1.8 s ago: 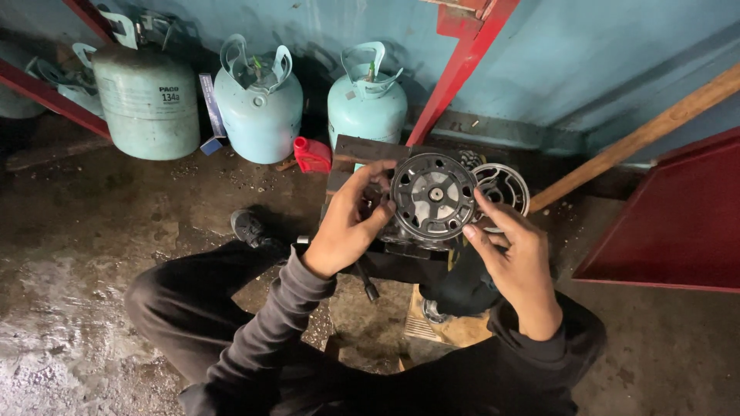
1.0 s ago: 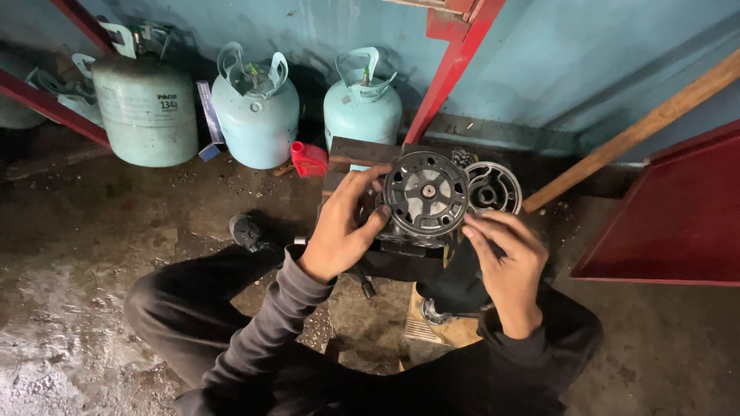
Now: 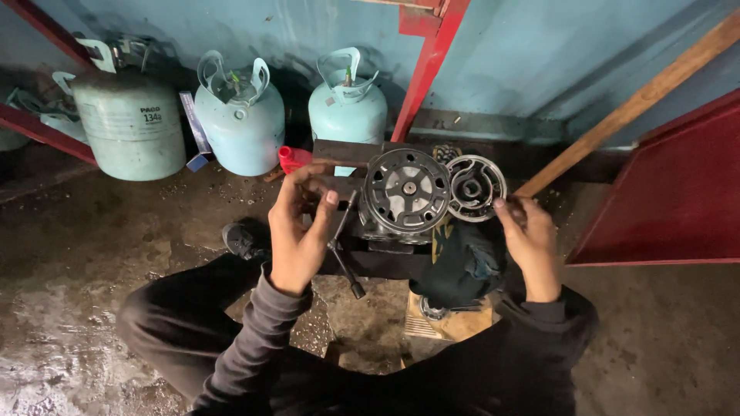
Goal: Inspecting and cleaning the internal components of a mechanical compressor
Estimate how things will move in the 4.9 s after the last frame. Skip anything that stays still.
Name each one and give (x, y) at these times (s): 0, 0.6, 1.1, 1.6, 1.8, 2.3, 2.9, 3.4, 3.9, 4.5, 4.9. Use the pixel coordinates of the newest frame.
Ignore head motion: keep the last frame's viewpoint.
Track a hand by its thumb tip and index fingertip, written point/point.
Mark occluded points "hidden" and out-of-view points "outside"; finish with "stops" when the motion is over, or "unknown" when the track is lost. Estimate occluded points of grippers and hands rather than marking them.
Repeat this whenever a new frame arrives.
round silver compressor end cover: (473, 188) (470, 187) (471, 189) (498, 183) (498, 180) (495, 204) (442, 229) (444, 224) (418, 238) (399, 231) (397, 235)
left hand: (335, 192)/(324, 165) (338, 201)/(327, 175) (335, 205)/(324, 181) (348, 209)/(340, 184) (361, 215)/(357, 190) (438, 225)/(439, 170) (367, 231)/(426, 195) (374, 212)/(422, 178) (368, 232)/(430, 157) (350, 226)/(408, 160) (352, 226)/(408, 167)
right hand: (496, 200)/(506, 202) (491, 205)/(498, 193) (494, 203)/(508, 184) (521, 198)/(544, 176) (524, 198)/(548, 172) (529, 225)/(557, 183) (480, 257)/(506, 197) (484, 251)/(512, 201) (406, 279)/(435, 208) (358, 290)/(382, 220) (391, 290)/(404, 256)

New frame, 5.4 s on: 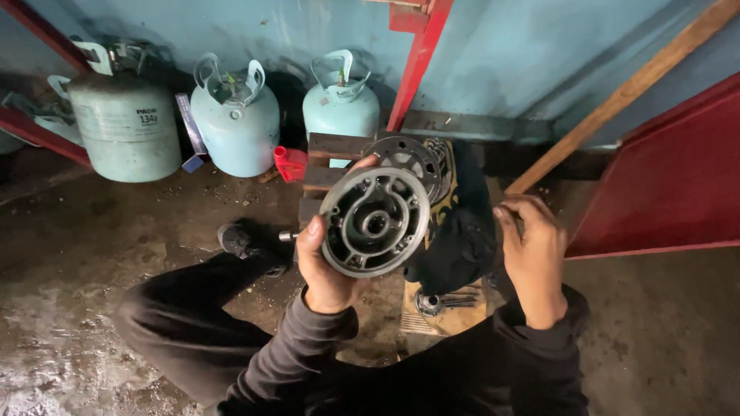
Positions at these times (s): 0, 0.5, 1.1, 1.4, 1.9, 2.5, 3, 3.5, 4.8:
round silver compressor end cover: (375, 222) (371, 222) (383, 228) (384, 223) (374, 222) (379, 227) (380, 235) (375, 234) (380, 240)
dark cloth with yellow lettering: (459, 229) (453, 225) (456, 239) (458, 243) (449, 217) (447, 218) (445, 216) (446, 219) (448, 222)
left hand: (314, 217)/(358, 162) (309, 214)/(353, 168) (329, 221)/(387, 167) (327, 215)/(383, 166) (338, 228)/(369, 167) (350, 234)/(378, 174) (335, 240)/(379, 175) (356, 251)/(384, 180) (362, 268)/(395, 193)
right hand: (498, 205)/(497, 203) (442, 249)/(462, 249) (491, 237)/(489, 230) (496, 267)/(496, 252) (396, 282)/(393, 259) (405, 282)/(396, 267) (416, 279)/(418, 258) (407, 291)/(391, 260) (417, 282)/(394, 257)

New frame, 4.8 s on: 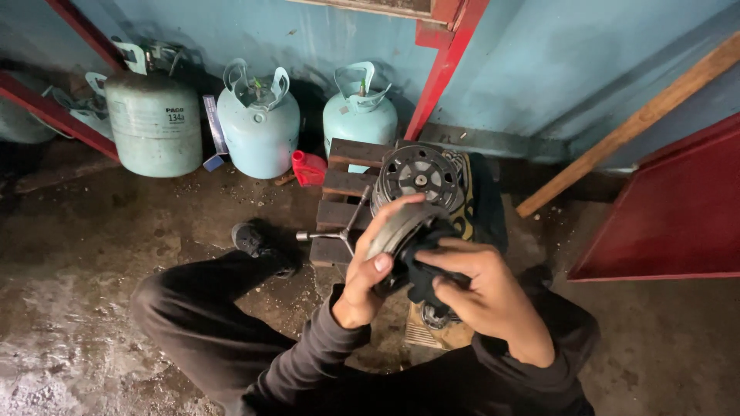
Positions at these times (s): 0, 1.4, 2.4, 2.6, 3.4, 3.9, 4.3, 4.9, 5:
round silver compressor end cover: (407, 240) (408, 252) (413, 255) (416, 262) (414, 271) (414, 269) (415, 258) (400, 248) (400, 249)
dark cloth with yellow lettering: (472, 229) (470, 227) (465, 234) (467, 235) (460, 231) (471, 220) (456, 221) (478, 236) (471, 239)
left hand: (390, 266)/(423, 197) (378, 256)/(416, 199) (381, 246)/(431, 207) (386, 253)/(437, 216) (391, 238)/(427, 224) (396, 237)/(426, 230) (389, 230)/(420, 215) (361, 228)/(409, 200) (359, 227)/(410, 202)
right hand: (438, 286)/(415, 260) (441, 289)/(430, 251) (419, 296)/(404, 269) (428, 293)/(417, 285) (441, 294)/(401, 257) (434, 291)/(399, 271) (441, 280)/(400, 252) (502, 250)/(502, 225) (485, 262)/(485, 234)

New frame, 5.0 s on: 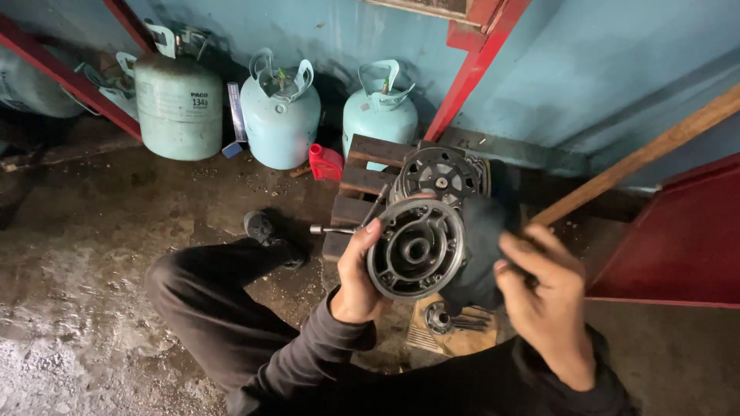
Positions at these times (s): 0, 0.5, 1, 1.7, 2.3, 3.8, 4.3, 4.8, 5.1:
round silver compressor end cover: (415, 248) (413, 250) (412, 253) (415, 258) (424, 263) (413, 244) (404, 255) stops
dark cloth with yellow lettering: (486, 243) (487, 216) (485, 226) (487, 216) (485, 222) (472, 257) (482, 241) (486, 239) (483, 245)
left hand: (376, 223)/(427, 202) (378, 247)/(420, 196) (368, 234)/(421, 200) (376, 244)/(426, 208) (393, 243)/(428, 215) (370, 213)/(419, 208) (361, 217)/(419, 207) stops
right hand: (499, 266)/(500, 238) (457, 271)/(441, 233) (474, 267)/(474, 242) (473, 265)/(451, 232) (444, 272)/(424, 230) (433, 325)/(399, 298) (483, 275)/(461, 250) (482, 286)/(455, 251) (467, 298)/(438, 261)

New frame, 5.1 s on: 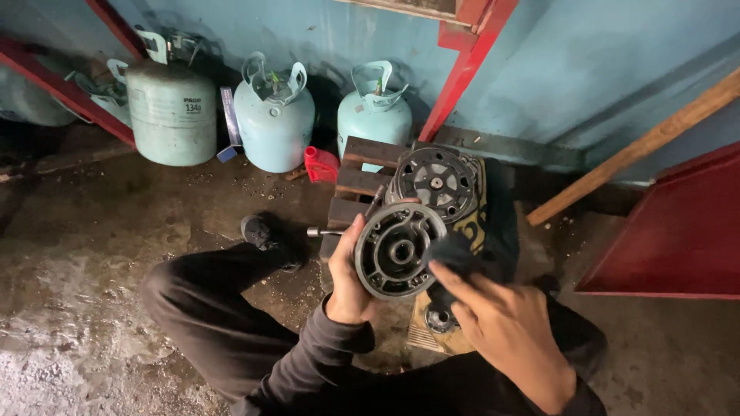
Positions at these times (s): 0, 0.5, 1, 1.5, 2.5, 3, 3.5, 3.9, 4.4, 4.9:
dark cloth with yellow lettering: (480, 244) (470, 248) (469, 251) (471, 246) (480, 232) (480, 252) (475, 260) (476, 261) (477, 262) (477, 256)
left hand: (357, 219)/(410, 205) (357, 218)/(406, 200) (363, 220)/(419, 202) (377, 224)/(422, 208) (369, 229)/(417, 212) (365, 219)/(419, 200) (360, 223)/(410, 197) (359, 224)/(411, 197) (371, 228)/(417, 208) (369, 229)/(417, 208)
right hand: (464, 297)/(435, 260) (433, 303)/(402, 263) (422, 303)/(395, 268) (423, 304)/(390, 263) (453, 279)/(427, 230) (455, 312)/(443, 259) (425, 327)/(397, 290) (420, 326)/(386, 291) (414, 315)/(385, 279) (409, 307)/(385, 260)

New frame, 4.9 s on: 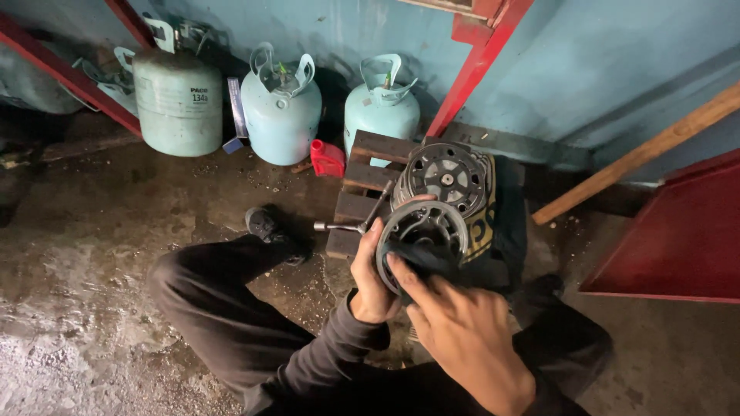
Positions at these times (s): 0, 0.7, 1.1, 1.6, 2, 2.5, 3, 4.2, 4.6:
round silver compressor end cover: (422, 246) (421, 250) (422, 252) (420, 254) (409, 246) (402, 242) (408, 247) (422, 265) (416, 257)
dark cloth with yellow lettering: (488, 252) (483, 240) (484, 236) (485, 230) (483, 237) (488, 249) (487, 249) (490, 253) (491, 255)
left hand: (379, 223)/(428, 203) (383, 228)/(429, 202) (385, 230)/(434, 202) (382, 229)/(432, 203) (366, 228)/(412, 195) (353, 225)/(399, 191) (358, 228)/(409, 197) (379, 240)/(432, 214) (372, 236)/(424, 206)
right hand: (417, 302)/(394, 254) (433, 272)/(412, 226) (438, 274)/(414, 233) (464, 262)/(443, 224) (456, 286)/(452, 247) (450, 299)/(442, 258) (438, 306)/(423, 275) (482, 309)/(450, 268) (473, 313)/(448, 278)

